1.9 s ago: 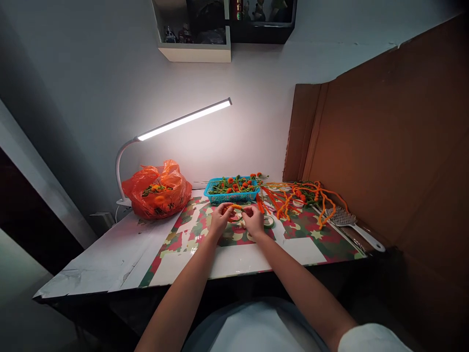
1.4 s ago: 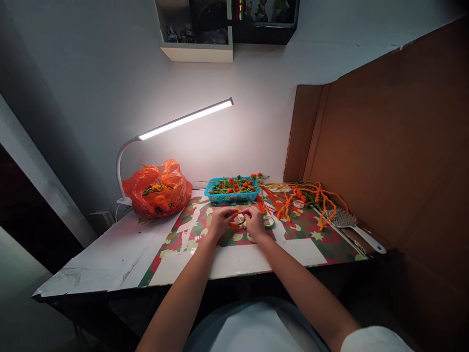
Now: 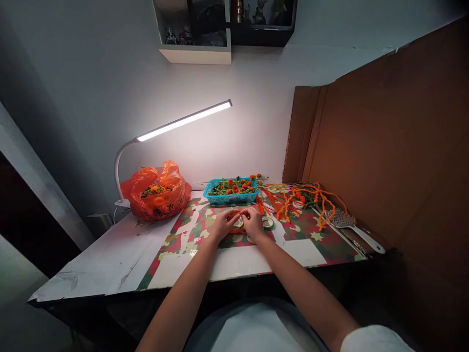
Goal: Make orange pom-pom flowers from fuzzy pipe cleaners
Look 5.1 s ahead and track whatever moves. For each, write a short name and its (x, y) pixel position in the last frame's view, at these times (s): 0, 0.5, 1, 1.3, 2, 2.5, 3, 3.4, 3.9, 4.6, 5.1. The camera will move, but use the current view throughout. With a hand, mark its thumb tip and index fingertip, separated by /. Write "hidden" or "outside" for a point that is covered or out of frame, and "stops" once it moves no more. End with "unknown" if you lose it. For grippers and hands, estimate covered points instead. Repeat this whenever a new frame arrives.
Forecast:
left hand: (240, 215)/(241, 211) (235, 209)/(236, 209) (237, 213)/(239, 211) (238, 213)/(236, 204) (235, 210)/(236, 209) (233, 209)/(236, 207) (233, 212)/(237, 210) (233, 212)/(236, 210) (235, 210)/(234, 207) (237, 214)/(237, 213) (234, 209)/(234, 207)

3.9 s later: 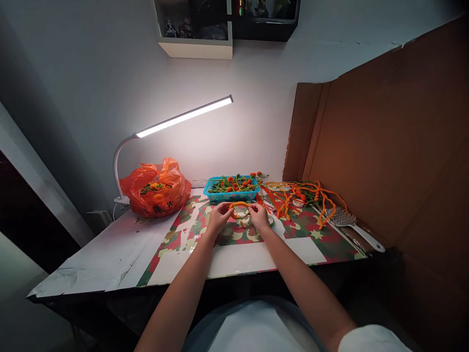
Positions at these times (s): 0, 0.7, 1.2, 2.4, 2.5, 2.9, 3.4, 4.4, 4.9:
orange fuzzy pipe cleaner with green stem: (239, 207) (239, 212) (237, 210) (239, 212) (239, 212) (238, 209) (238, 213) stops
left hand: (235, 208)/(234, 204) (236, 211)/(237, 210) (234, 206)/(234, 204) (236, 211)/(240, 210) (236, 212)/(240, 211) (238, 210)/(236, 203) (238, 210)/(239, 209) (237, 215)/(237, 216) (241, 215)/(236, 214)
right hand: (249, 207)/(248, 209) (247, 209)/(246, 211) (245, 211)/(247, 211) (248, 211)/(244, 211) (248, 211)/(244, 211) (250, 207)/(247, 207) (242, 209)/(238, 210) (241, 212)/(237, 214) (242, 209)/(238, 210)

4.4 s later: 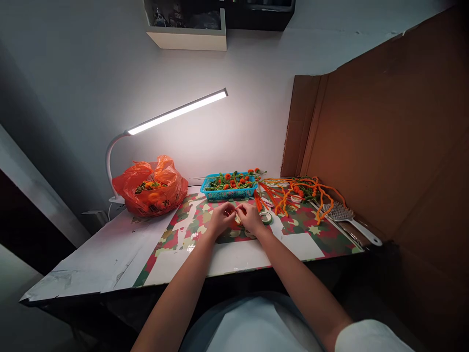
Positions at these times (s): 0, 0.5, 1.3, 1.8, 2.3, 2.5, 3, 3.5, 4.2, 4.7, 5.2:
orange fuzzy pipe cleaner with green stem: (235, 214) (236, 214) (232, 215) (233, 216) (234, 214) (236, 208) (235, 206) (234, 205) (240, 201) (241, 200) (233, 218)
left hand: (235, 212)/(235, 213) (238, 212)/(234, 212) (234, 208)/(231, 208) (236, 208)/(232, 211) (236, 207)/(234, 208) (233, 205)/(231, 207) (230, 204)/(229, 207) (229, 204)/(228, 208) (211, 198)/(210, 201) (213, 199)/(214, 202) (237, 207)/(240, 213)
right hand: (239, 209)/(235, 211) (239, 207)/(236, 208) (236, 212)/(232, 211) (238, 211)/(235, 212) (237, 209)/(235, 207) (239, 207)/(238, 206) (244, 200)/(244, 209) unknown

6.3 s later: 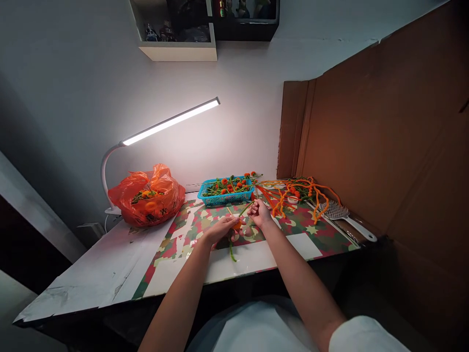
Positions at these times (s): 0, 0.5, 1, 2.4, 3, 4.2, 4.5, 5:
orange fuzzy pipe cleaner with green stem: (237, 224) (236, 217) (236, 214) (233, 210) (230, 218) (228, 210) (227, 210) (222, 207)
left hand: (241, 217)/(245, 225) (239, 218)/(237, 223) (237, 216)/(234, 220) (232, 211)/(232, 211) (233, 216)/(234, 218) (224, 204)/(227, 209) (230, 210)/(230, 209) (225, 206)/(225, 205)
right hand: (253, 199)/(260, 206) (259, 193)/(262, 204) (259, 193)/(262, 203) (232, 212)/(228, 216) (234, 214)/(227, 209) (232, 216)/(233, 224) (233, 216)/(234, 224) (234, 214)/(233, 218)

